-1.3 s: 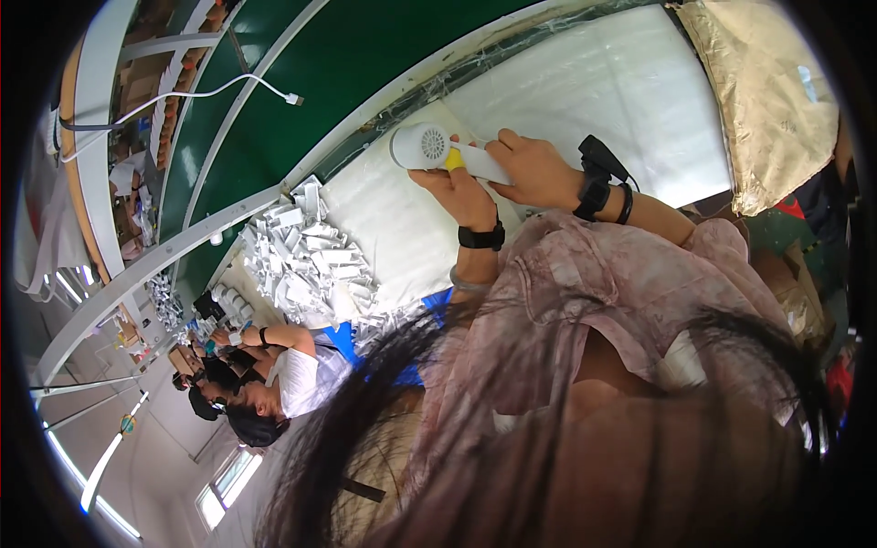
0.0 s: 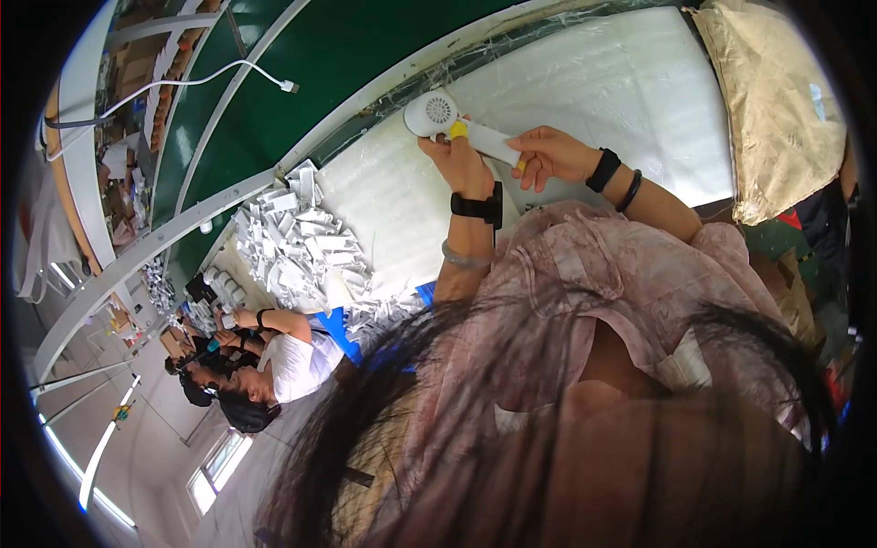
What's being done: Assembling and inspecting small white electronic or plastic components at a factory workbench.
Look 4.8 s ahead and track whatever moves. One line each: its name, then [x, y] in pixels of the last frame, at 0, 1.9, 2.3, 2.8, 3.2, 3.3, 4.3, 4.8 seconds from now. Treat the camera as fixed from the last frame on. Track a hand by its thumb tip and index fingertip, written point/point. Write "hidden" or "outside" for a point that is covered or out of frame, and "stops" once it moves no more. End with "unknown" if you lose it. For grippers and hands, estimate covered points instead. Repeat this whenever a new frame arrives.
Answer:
white handheld fan with closed handle: [462, 130] [373, 47] [354, 30] [296, 84] stops
white fan with open battery handle: hidden outside outside outside [535, 88] [539, 134] [521, 175] [543, 175]
left hand: [460, 128]/[430, 116] [375, 59]/[345, 44] [360, 48]/[324, 42] [536, 75]/[535, 67] [537, 91]/[536, 79] [533, 113]/[536, 100] [518, 155]/[523, 140] [537, 176]/[539, 141]
right hand: [512, 142]/[507, 158] [578, 49]/[572, 47] outside [582, 33]/[597, 16] [571, 120]/[572, 99] [565, 120]/[556, 89] [563, 173]/[563, 163] [565, 171]/[565, 166]

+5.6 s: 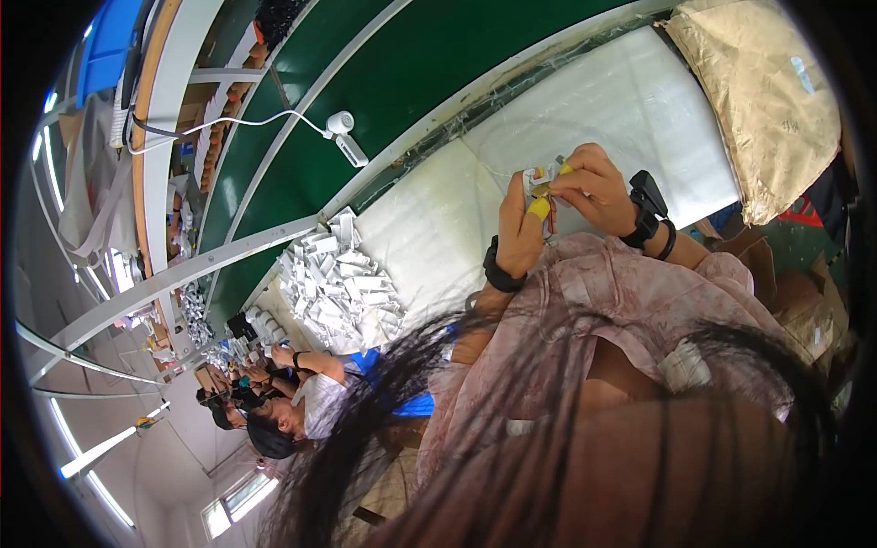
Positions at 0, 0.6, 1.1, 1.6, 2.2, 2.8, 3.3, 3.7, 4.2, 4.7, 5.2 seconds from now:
white fan with open battery handle: [541, 190] [537, 184] [523, 168] [424, 77] [360, 93] stops
white fan with open battery handle: outside outside outside outside outside [502, 99] [532, 150] [529, 174] [547, 197] [527, 176] [525, 185]
left hand: [541, 203]/[544, 175] [545, 193]/[542, 170] [519, 166]/[529, 160] [392, 113]/[399, 110] [477, 159]/[476, 147] [502, 151]/[477, 126] [545, 188]/[539, 170] [520, 203]/[518, 182] [540, 193]/[536, 166] [526, 179]/[524, 164] [530, 177]/[537, 167]
right hand: [558, 193]/[557, 185] [557, 192]/[556, 183] [555, 178]/[550, 164] [590, 74]/[585, 57] outside [526, 107]/[518, 105] [544, 164]/[542, 156] [550, 193]/[557, 185] [550, 179]/[555, 189] [558, 182]/[559, 183] [558, 175]/[556, 166]

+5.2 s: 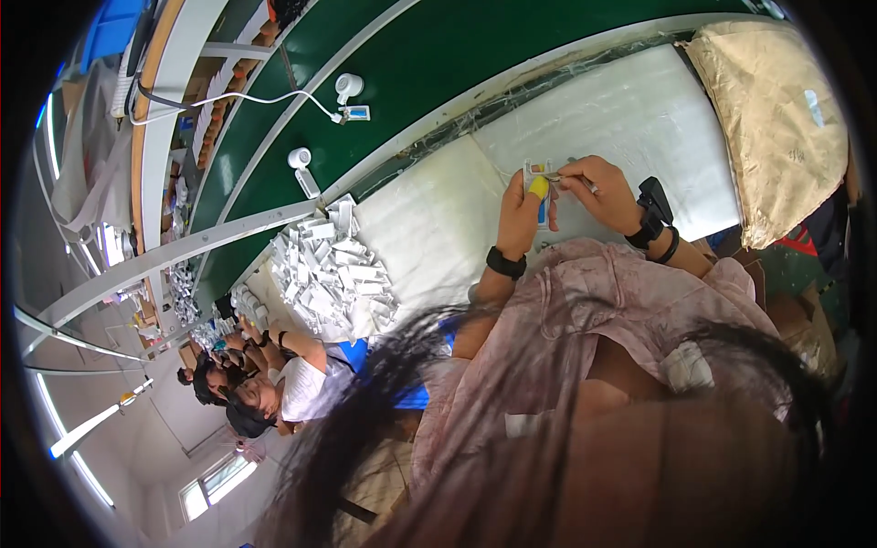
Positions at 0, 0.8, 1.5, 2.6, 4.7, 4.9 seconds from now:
white fan with open battery handle: [541, 192] [545, 188] [546, 191] [539, 191] [400, 102] [400, 102]
left hand: [538, 181]/[545, 171] [546, 199]/[550, 179] [549, 201]/[550, 179] [538, 190]/[549, 186] [425, 165]/[444, 157] [472, 165]/[489, 159]
right hand: [566, 182]/[565, 173] [568, 191]/[563, 184] [563, 192]/[562, 183] [555, 195]/[552, 185] [429, 154]/[427, 152] [490, 183]/[488, 180]

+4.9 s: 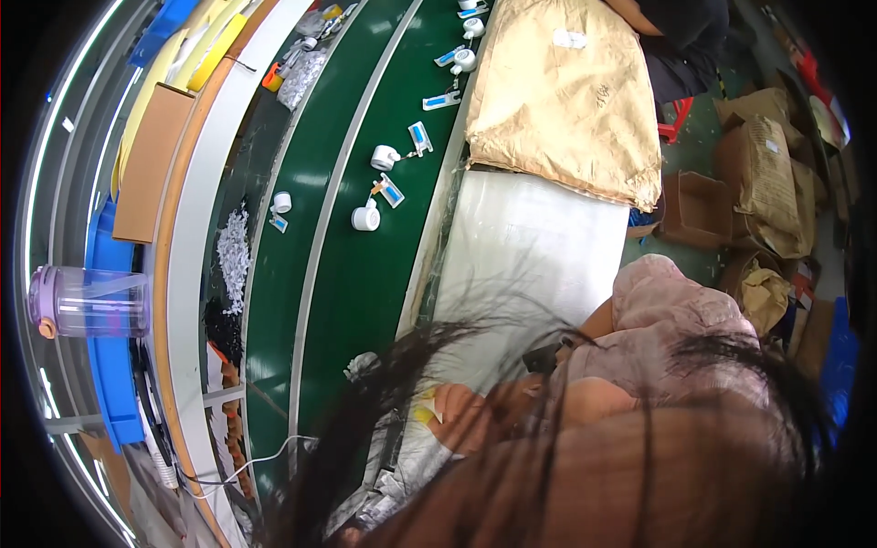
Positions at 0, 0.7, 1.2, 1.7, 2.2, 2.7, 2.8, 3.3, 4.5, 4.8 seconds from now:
white fan with open battery handle: [375, 204] [375, 204] [389, 220] [478, 337] [506, 362] [507, 382] [503, 382] [483, 391] [489, 380] [489, 380]
left hand: [433, 399]/[439, 386] [436, 412]/[436, 408] [459, 383]/[464, 375] [481, 365]/[459, 362] [520, 378]/[514, 367] [515, 385]/[515, 374] [512, 390]/[510, 379] [485, 391]/[485, 383] [506, 387]/[489, 370] [507, 387]/[490, 370]
right hand: [458, 396]/[455, 394] [443, 260]/[438, 258] [395, 212]/[379, 206] [483, 334]/[474, 332] [510, 353]/[489, 352] [510, 368]/[493, 369] [512, 363]/[497, 363] [511, 370]/[502, 371] stops

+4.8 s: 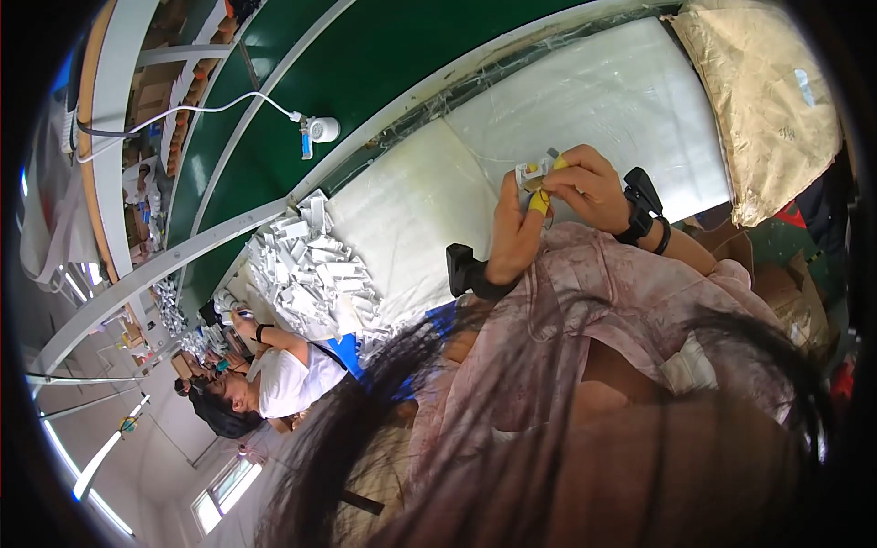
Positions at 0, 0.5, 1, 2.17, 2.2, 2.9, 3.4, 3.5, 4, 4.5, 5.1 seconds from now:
white fan with open battery handle: [534, 179] [536, 178] [533, 171] [542, 164] [542, 164] [540, 171] [529, 168] [521, 165] [311, 56] stops
white fan with open battery handle: outside outside outside outside outside outside outside outside outside [438, 15] [495, 106]
left hand: [537, 201]/[538, 171] [536, 196]/[537, 172] [533, 185]/[534, 175] [548, 190]/[537, 164] [548, 190]/[537, 164] [544, 191]/[537, 172] [527, 177]/[531, 177] [514, 164]/[522, 166] [371, 107]/[388, 99] [482, 138]/[495, 134] [489, 134]/[497, 129]
right hand: [553, 188]/[552, 180] [551, 189]/[552, 178] [552, 186]/[551, 174] [560, 190]/[557, 178] [560, 189]/[557, 177] [557, 192]/[554, 178] [542, 186]/[541, 174] [533, 174]/[530, 163] [511, 65]/[502, 47] [475, 45]/[474, 25] [508, 140]/[512, 122]

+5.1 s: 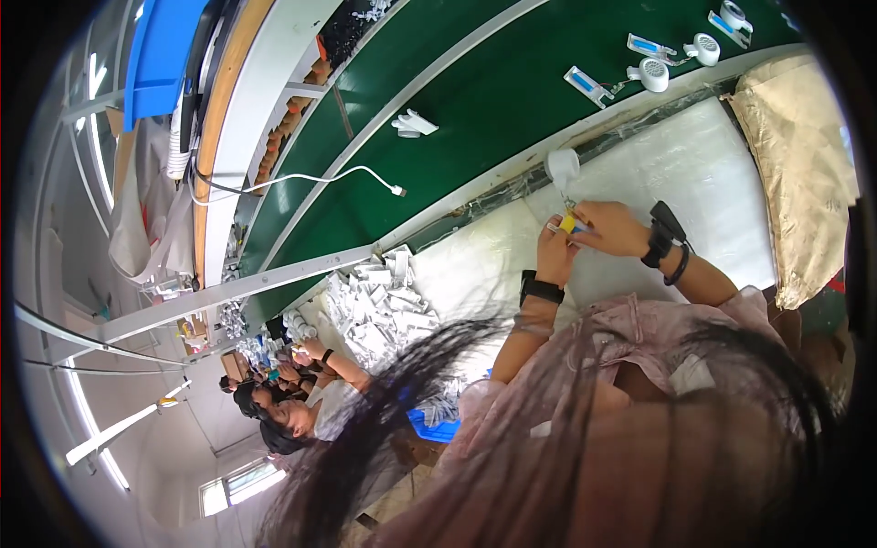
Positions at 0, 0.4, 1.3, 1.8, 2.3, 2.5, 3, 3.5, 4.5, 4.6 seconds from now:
white fan with open battery handle: [569, 203] [583, 264] [584, 297] [590, 301] [591, 301] [592, 296] [589, 274] [457, 156] [405, 172] [405, 172]
white fan with open battery handle: [618, 82] [618, 82] [618, 82] [618, 82] [618, 82] [618, 82] [618, 82] [618, 82] [592, 246] [593, 252]
left hand: [563, 220]/[571, 214] [575, 250]/[584, 252] [577, 266]/[580, 248] [586, 277]/[588, 251] [589, 274]/[590, 250] [591, 270]/[590, 248] [583, 257]/[590, 249] [454, 181]/[466, 173] [587, 242]/[579, 214] [593, 251]/[583, 219]
right hand: [579, 229]/[584, 212] [596, 252]/[593, 243] [605, 261]/[603, 256] [602, 269]/[600, 266] [601, 269]/[601, 264] [603, 268]/[603, 263] [599, 266]/[598, 256] [584, 159]/[572, 144] [599, 239]/[582, 245] [606, 252]/[589, 254]

